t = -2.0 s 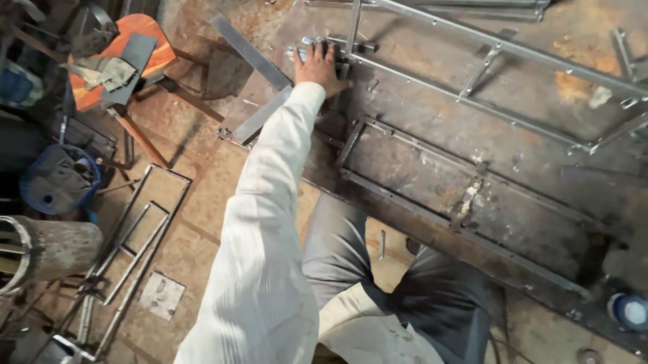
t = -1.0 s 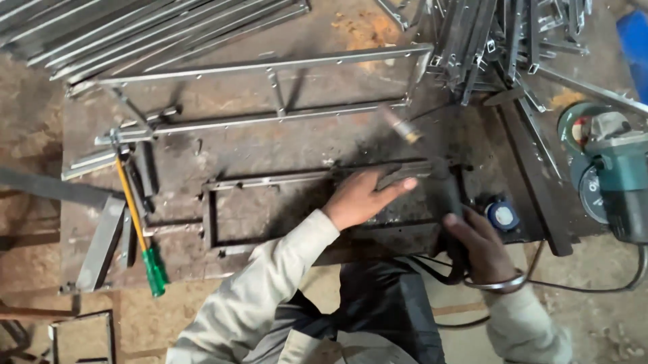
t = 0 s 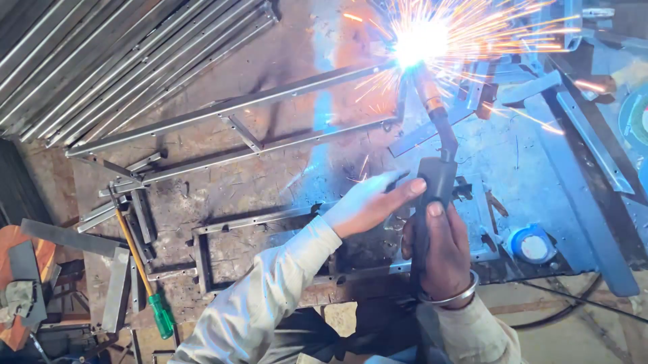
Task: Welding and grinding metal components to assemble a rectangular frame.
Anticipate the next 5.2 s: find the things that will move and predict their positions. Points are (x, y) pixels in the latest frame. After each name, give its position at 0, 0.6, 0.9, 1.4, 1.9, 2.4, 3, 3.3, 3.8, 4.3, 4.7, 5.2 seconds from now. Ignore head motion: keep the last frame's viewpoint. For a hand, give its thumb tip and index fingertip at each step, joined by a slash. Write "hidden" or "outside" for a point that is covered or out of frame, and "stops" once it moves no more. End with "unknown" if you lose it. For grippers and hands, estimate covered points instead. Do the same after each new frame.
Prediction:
MIG welding torch with black handle: (438, 172) (436, 172) (436, 173) (435, 173) (438, 171) (435, 170) (428, 171) (431, 174) (427, 174) (430, 176) (438, 185) (430, 177)
left hand: (421, 188)/(418, 182) (415, 189)/(402, 174) (415, 189)/(409, 177) (415, 188)/(413, 183) (418, 185)/(417, 174) (415, 183)/(410, 168) (410, 187)/(401, 172) (411, 188)/(402, 172) (409, 191)/(395, 172) (412, 192)/(400, 173) (423, 203)/(407, 169) (409, 191)/(401, 184)
right hand: (437, 204)/(416, 206) (436, 206)/(415, 208) (434, 206)/(412, 206) (433, 207)/(412, 212) (435, 204)/(415, 212) (433, 202)/(411, 203) (430, 204)/(408, 209) (431, 206)/(408, 204) (428, 208)/(405, 206) (430, 210)/(407, 215) (447, 214)/(414, 227) (429, 205)/(408, 211)

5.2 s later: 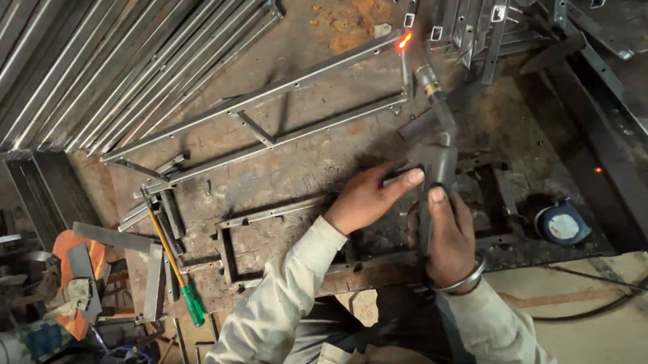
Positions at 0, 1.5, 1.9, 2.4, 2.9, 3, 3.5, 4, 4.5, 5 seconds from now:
MIG welding torch with black handle: (439, 162) (434, 179) (432, 176) (431, 177) (434, 177) (432, 176) (436, 177) (434, 178) (498, 181) (274, 175)
left hand: (417, 177)/(411, 171) (430, 195)/(409, 180) (428, 195)/(406, 180) (428, 193)/(401, 178) (431, 192)/(404, 181) (432, 193)/(404, 181) (432, 194)/(403, 192) (433, 197)/(409, 183) (418, 222)/(404, 184) (221, 259)/(232, 226)
right hand: (439, 191)/(419, 198) (443, 204)/(413, 218) (439, 201)/(409, 215) (438, 201)/(409, 214) (441, 200)/(411, 217) (441, 200)/(413, 216) (443, 201)/(411, 216) (442, 201)/(415, 213) (511, 214)/(469, 224) (295, 211)/(295, 181)

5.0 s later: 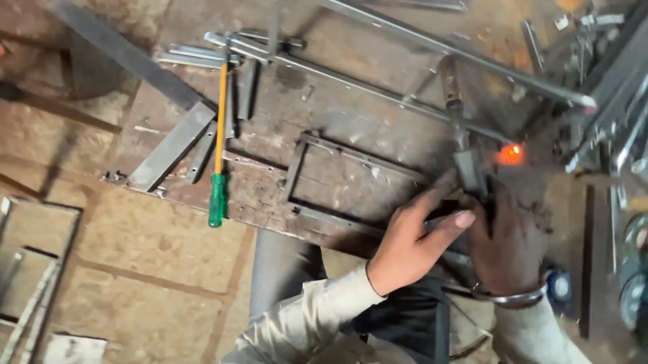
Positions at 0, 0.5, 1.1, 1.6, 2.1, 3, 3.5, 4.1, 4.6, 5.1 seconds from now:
MIG welding torch with black handle: (468, 164) (330, 101) (329, 104) (336, 101) (332, 100) (331, 96) (330, 97) (329, 94) (329, 97) (315, 119)
left hand: (468, 218)/(459, 187) (336, 150)/(327, 111) (328, 142)/(331, 118) (328, 138)/(333, 115) (321, 135)/(327, 109) (316, 132)/(326, 109) (322, 133)/(328, 109) (321, 129)/(329, 108) (318, 130)/(324, 106) (302, 140)/(310, 119)
right hand: (474, 208)/(489, 186) (353, 140)/(366, 106) (344, 143)/(362, 103) (353, 140)/(374, 109) (349, 137)/(367, 105) (347, 136)/(368, 107) (349, 137)/(365, 105) (347, 134)/(364, 102) (352, 133)/(365, 100) (337, 145)/(353, 121)

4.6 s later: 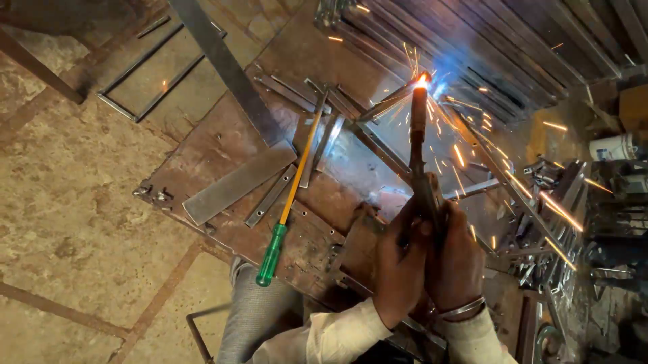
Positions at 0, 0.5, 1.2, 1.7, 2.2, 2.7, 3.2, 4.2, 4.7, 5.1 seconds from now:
MIG welding torch with black handle: (424, 186) (394, 194) (389, 188) (389, 187) (388, 186) (391, 187) (386, 186) (476, 305) (505, 267) (491, 252)
left hand: (425, 224)/(425, 196) (411, 229)/(399, 197) (407, 225)/(399, 200) (409, 224)/(389, 196) (407, 224)/(389, 197) (411, 227)/(389, 196) (406, 222)/(387, 196) (512, 311)/(499, 289) (510, 272)/(485, 249) (497, 262)/(473, 244)
right hand: (425, 223)/(446, 201) (400, 224)/(413, 204) (394, 221)/(409, 206) (396, 221)/(409, 204) (393, 219)/(408, 201) (397, 220)/(412, 203) (393, 218)/(402, 206) (477, 327)/(465, 333) (495, 289)/(503, 279) (482, 271)/(500, 259)

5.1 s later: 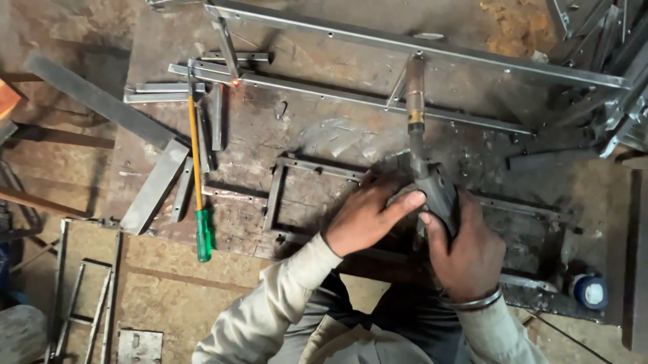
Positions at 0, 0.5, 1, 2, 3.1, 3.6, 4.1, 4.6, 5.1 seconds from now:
MIG welding torch with black handle: (429, 184) (428, 179) (432, 175) (433, 175) (427, 199) (407, 196) stops
left hand: (417, 199)/(412, 182) (417, 193)/(413, 186) (417, 193)/(410, 178) (420, 199)/(409, 179) (419, 211)/(410, 208) (399, 206)/(395, 220) (398, 207)/(396, 218) (397, 204)/(402, 209) (400, 205)/(401, 211)
right hand: (424, 214)/(458, 185) (422, 209)/(456, 182) (425, 208)/(460, 184) (427, 211)/(459, 187) (426, 229)/(453, 206) (406, 225)/(434, 214) (406, 225)/(434, 210) (406, 223)/(432, 207) (408, 225)/(432, 200)

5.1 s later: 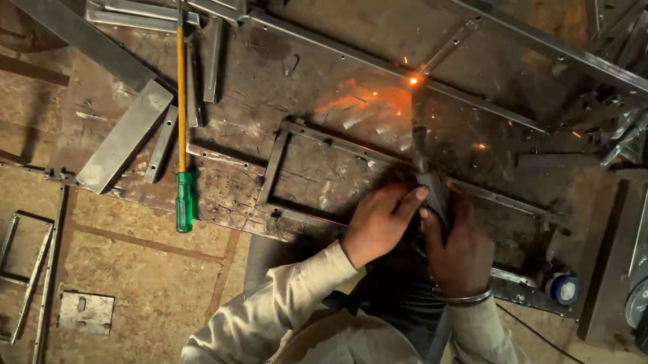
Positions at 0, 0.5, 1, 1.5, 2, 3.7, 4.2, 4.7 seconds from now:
MIG welding torch with black handle: (430, 183) (432, 184) (432, 181) (512, 239) outside hidden hidden hidden
left hand: (422, 191)/(418, 196) (424, 194)/(423, 191) (425, 192)/(424, 193) (430, 205)/(423, 194) (380, 180)/(362, 149) (479, 290)/(444, 243) (491, 283)/(454, 239) (497, 294)/(455, 245)
right hand: (424, 212)/(452, 187) (425, 212)/(453, 197) (426, 211)/(451, 196) (502, 262)/(509, 257) outside unknown

